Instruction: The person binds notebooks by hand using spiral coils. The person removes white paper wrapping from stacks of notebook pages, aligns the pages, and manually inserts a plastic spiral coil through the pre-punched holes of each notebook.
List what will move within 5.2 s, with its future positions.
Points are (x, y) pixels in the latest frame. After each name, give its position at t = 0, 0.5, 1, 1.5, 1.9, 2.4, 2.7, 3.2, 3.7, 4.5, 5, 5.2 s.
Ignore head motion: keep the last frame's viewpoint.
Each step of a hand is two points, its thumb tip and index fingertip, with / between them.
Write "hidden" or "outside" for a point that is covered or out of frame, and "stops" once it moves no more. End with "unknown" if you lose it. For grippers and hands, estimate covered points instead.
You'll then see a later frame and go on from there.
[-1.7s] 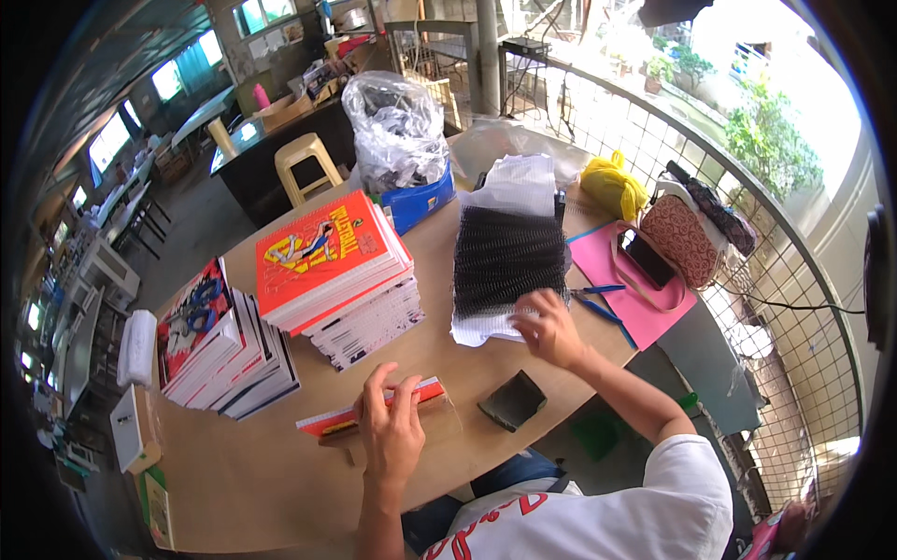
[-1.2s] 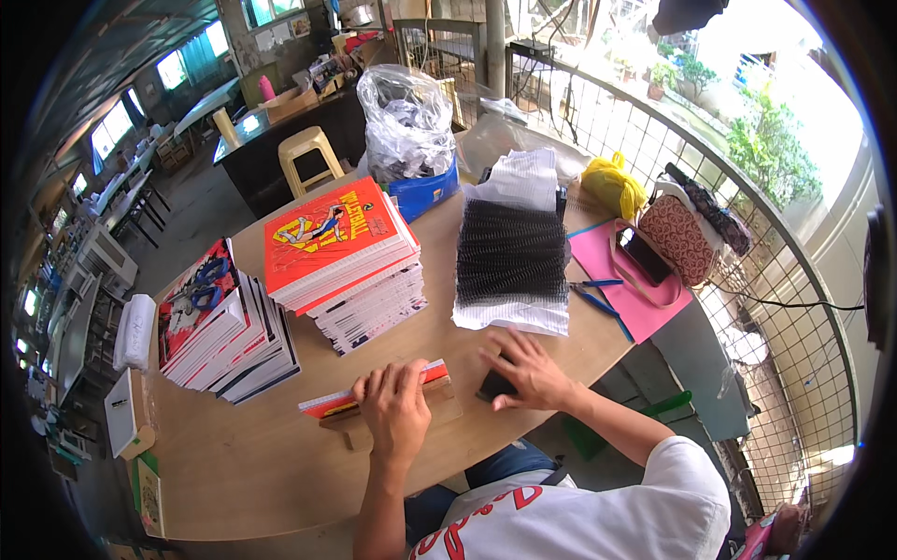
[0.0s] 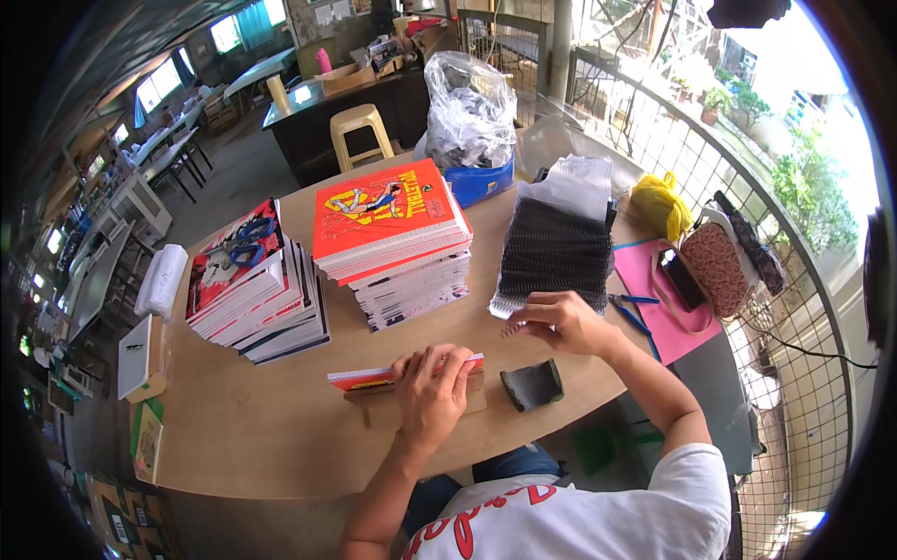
orange volleyball notebook: (399, 374) (399, 375) (401, 374) (402, 374) (401, 374) (403, 375) (403, 381) (408, 377) (410, 379) (418, 381) (454, 375) (462, 374)
black spiral coil: (540, 322) (515, 347) (512, 349) (515, 352) (519, 348) (520, 351) (512, 370) (520, 369) (514, 368) (510, 369) (516, 359) (513, 359)
dark green rubber pad: (533, 385) (533, 385) (533, 385) (533, 385) (529, 386) (544, 321) (500, 333) (490, 341) (499, 347) (456, 352) (478, 322) (472, 332)
slotted wooden stand: (418, 398) (418, 398) (418, 398) (418, 398) (418, 398) (418, 398) (418, 398) (418, 398) (418, 398) (423, 405) (446, 401) (454, 397)
left hand: (470, 362)/(467, 355) (472, 363)/(467, 359) (467, 360)/(461, 355) (472, 362)/(466, 355) (480, 356)/(472, 354) (481, 364)/(474, 359) (462, 375)/(455, 369) (470, 375)/(458, 368) (477, 378)/(454, 360) (425, 370)/(382, 367) (448, 375)/(400, 369) (456, 373)/(406, 363)
right hand: (524, 331)/(505, 321) (498, 353)/(487, 347) (494, 366)/(481, 344) (488, 380)/(489, 353) (523, 415)/(526, 376) (551, 342)/(519, 312) (504, 336)/(484, 322) (497, 343)/(499, 334) (509, 316)/(482, 338) (468, 356)/(462, 345) (479, 322)/(464, 330) (474, 340)/(464, 339)

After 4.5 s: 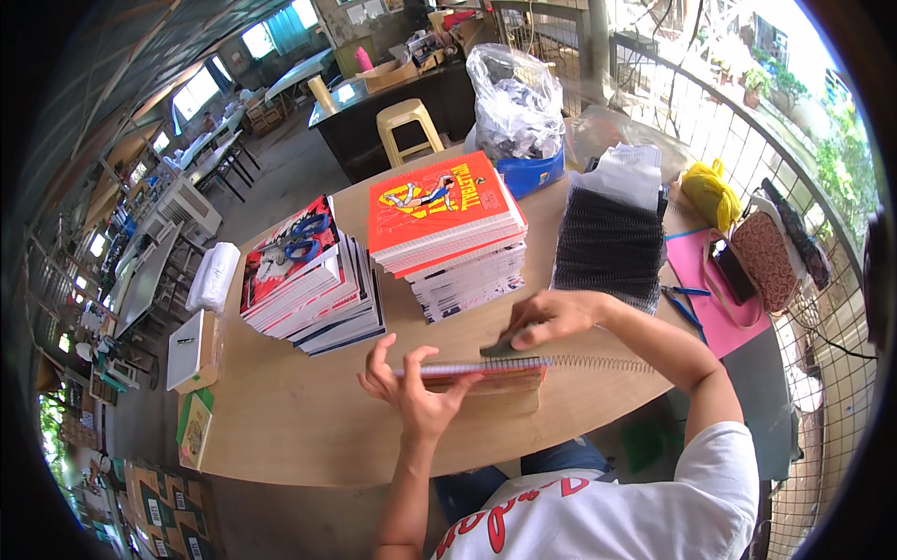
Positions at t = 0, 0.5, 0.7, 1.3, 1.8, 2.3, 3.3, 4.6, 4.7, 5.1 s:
orange volleyball notebook: (469, 374) (505, 368) (513, 367) (515, 365) (505, 360) (510, 361) (506, 361) (509, 360) (507, 362) (312, 412)
black spiral coil: (561, 361) (567, 352) (564, 351) (545, 354) (520, 353) (519, 352) (515, 351) (517, 352) (516, 352) (278, 412)
dark green rubber pad: (507, 344) (529, 314) (524, 324) (501, 327) (472, 338) (469, 330) (484, 327) stops
blue-handled pliers: (680, 298) (680, 298) (680, 298) (680, 298) (680, 298) (680, 298) (506, 308) (463, 343) (471, 302) (578, 295)
slotted wooden stand: (474, 398) (495, 395) (487, 394) stops
left hand: (476, 363)/(434, 360) (500, 368)/(452, 362) (507, 366)/(457, 356) (506, 368)/(454, 356) (442, 359)/(425, 349) (446, 359)/(422, 343) (443, 355)/(434, 341) (457, 352)/(416, 326) (466, 347)/(433, 320) (270, 418)/(271, 412)
right hand: (519, 348)/(514, 337) (530, 315)/(516, 323) (526, 332)/(515, 331) (501, 318)/(488, 326) (481, 345)/(486, 333) (471, 333)/(473, 325) (520, 330)/(503, 287) (481, 352)/(479, 324) (496, 310)/(485, 277) (584, 304)/(581, 274)

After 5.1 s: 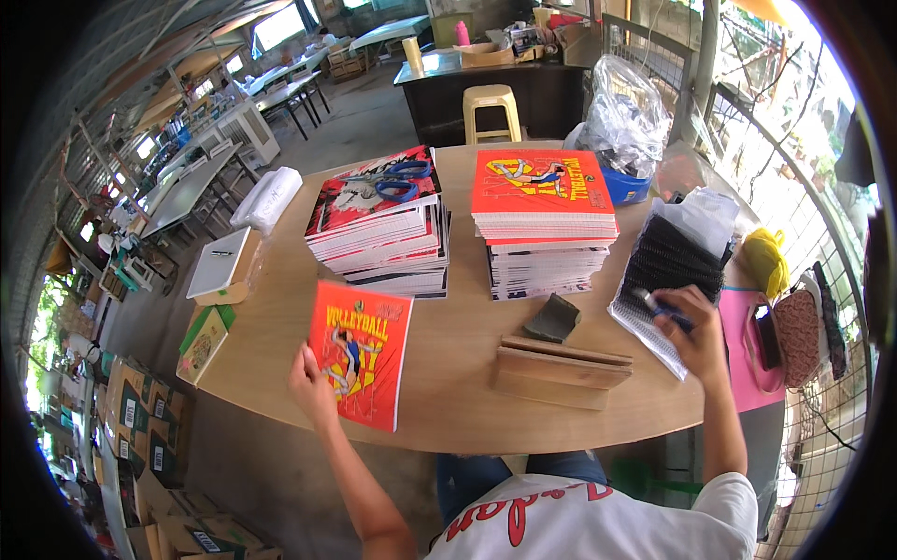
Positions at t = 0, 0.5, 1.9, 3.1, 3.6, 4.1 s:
orange volleyball notebook: (359, 353) (370, 379) stops
orange volleyball notebook: (541, 179) (541, 179) (466, 308) (517, 350) stops
black spiral coil: (313, 344) (338, 366) stops
black spiral coil: hidden hidden hidden (663, 309) (617, 358) (620, 360)
blue-handled pliers: (662, 308) (627, 332) (622, 354) stops
left hand: (306, 348)/(307, 343) (334, 363)/(319, 348) (433, 314)/(420, 289) (601, 358)/(589, 348) (586, 362)/(583, 356) (585, 359)/(584, 354)
right hand: (659, 319)/(663, 292) (623, 342)/(623, 332) (542, 327)/(542, 322) (651, 308)/(645, 286) (612, 356)/(604, 345) (608, 365)/(604, 352)

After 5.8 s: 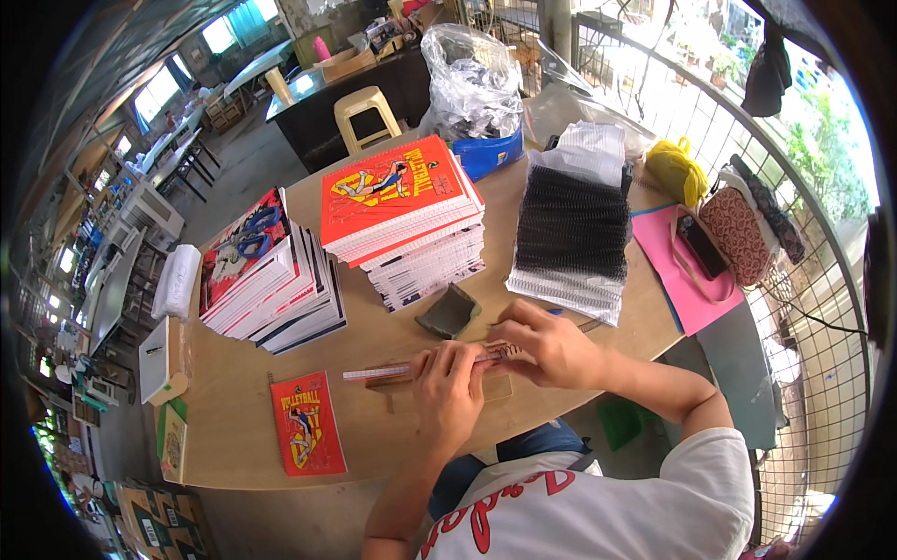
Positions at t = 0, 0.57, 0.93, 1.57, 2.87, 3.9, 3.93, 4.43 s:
orange volleyball notebook: (419, 368) (423, 372) (429, 371) (429, 373) (442, 373) (450, 367) (452, 367) (460, 367)
black spiral coil: (507, 349) (550, 354) (553, 343) (545, 365) (489, 360) (466, 361) (467, 362) (477, 360)
dark green rubber pad: (447, 312) (438, 309) (527, 315) (500, 351) (457, 324) (420, 340) (415, 347) (426, 347)
left hand: (484, 361)/(479, 356) (512, 368)/(506, 358) (498, 369)/(484, 361) (496, 372)/(459, 346) (432, 375)/(380, 365) (395, 368)/(371, 357) (389, 367)/(370, 359) (400, 369)/(380, 362)
right hand: (503, 366)/(503, 350) (454, 327)/(452, 296) (532, 305)/(509, 316) (518, 314)/(503, 334) (449, 332)/(450, 330) (425, 327)/(417, 328) (421, 325)/(408, 329) (429, 346)/(446, 339)

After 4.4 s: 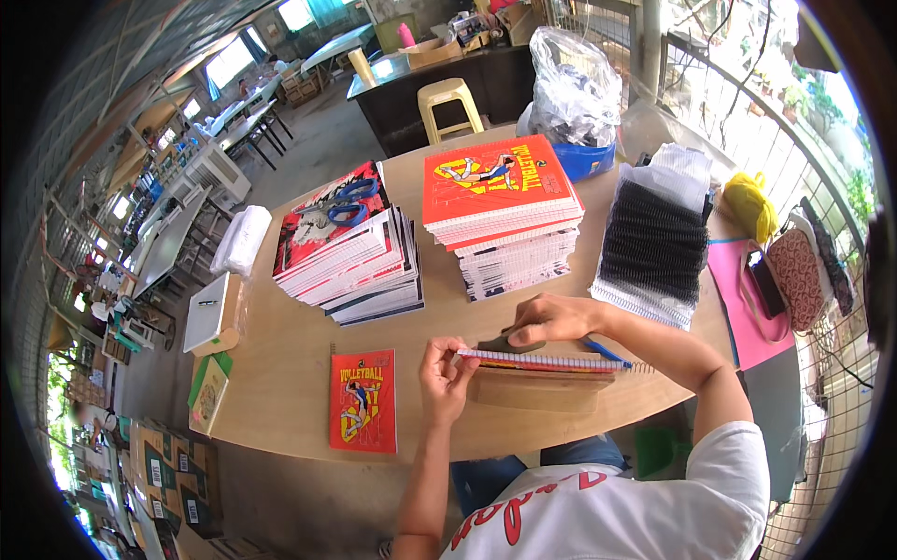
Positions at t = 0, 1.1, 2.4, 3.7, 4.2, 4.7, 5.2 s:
orange volleyball notebook: (538, 365) (538, 365) (547, 356) (374, 395) (361, 400) stops
orange volleyball notebook: (493, 176) (493, 176) (493, 176) (493, 176) (495, 177) (483, 146) (433, 314)
black spiral coil: (555, 361) (547, 360) (553, 348) (402, 403) stops
blue-handled pliers: (598, 346) (601, 351) (496, 314) (381, 332) (571, 312) (599, 319) (599, 319)
left hand: (479, 359)/(461, 349) (474, 351)/(462, 344) (485, 346)/(441, 323) (350, 420)/(333, 406) (438, 179)/(411, 181) (409, 167)/(392, 162) (400, 317)/(385, 289)
right hand: (513, 340)/(525, 336) (607, 363)/(601, 332) (511, 327)/(514, 291) (392, 350)/(392, 331) (566, 321)/(568, 291) (586, 291)/(634, 207) (505, 329)/(510, 324)

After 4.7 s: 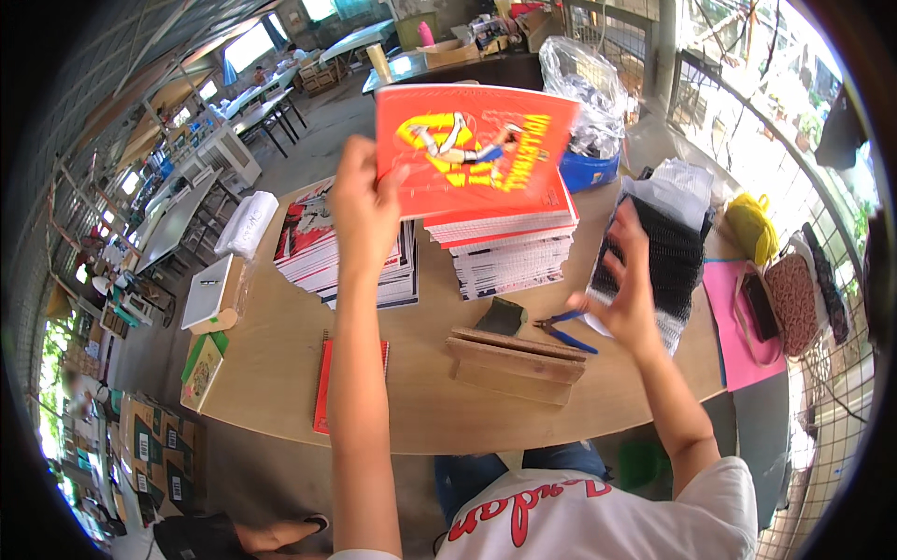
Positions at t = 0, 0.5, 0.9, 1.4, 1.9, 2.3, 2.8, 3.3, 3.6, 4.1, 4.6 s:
orange volleyball notebook: (472, 150) (418, 309) (474, 325) (492, 359) (477, 359) (477, 362) (476, 362) (477, 363) (476, 366) (498, 368) (491, 365)
black spiral coil: hidden hidden hidden hidden (631, 300) (594, 357) (583, 363) (573, 367) (565, 373) (611, 379) (610, 374)
dark green rubber pad: (500, 318) (500, 318) (500, 318) (500, 318) (500, 318) (500, 318) (500, 318) (500, 318) (500, 318) (471, 332) (596, 356)
left hand: (401, 166)/(386, 161) (388, 311)/(376, 283) (429, 327)/(427, 305) (523, 376)/(481, 326) (566, 359)/(545, 350) (540, 368)/(542, 362) (545, 367)/(543, 361) (544, 369)/(540, 365) (540, 375)/(542, 368) (580, 385)/(574, 378) (552, 382)/(536, 371)
right hand: (566, 296)/(619, 216) (486, 328)/(492, 324) (535, 348)/(537, 338) (532, 388)/(545, 347) (627, 292)/(627, 276) (586, 360)/(573, 348) (569, 374)/(567, 360) (560, 382)/(563, 362) (561, 383)/(556, 359) (464, 350)/(471, 314) (609, 359)/(571, 357)

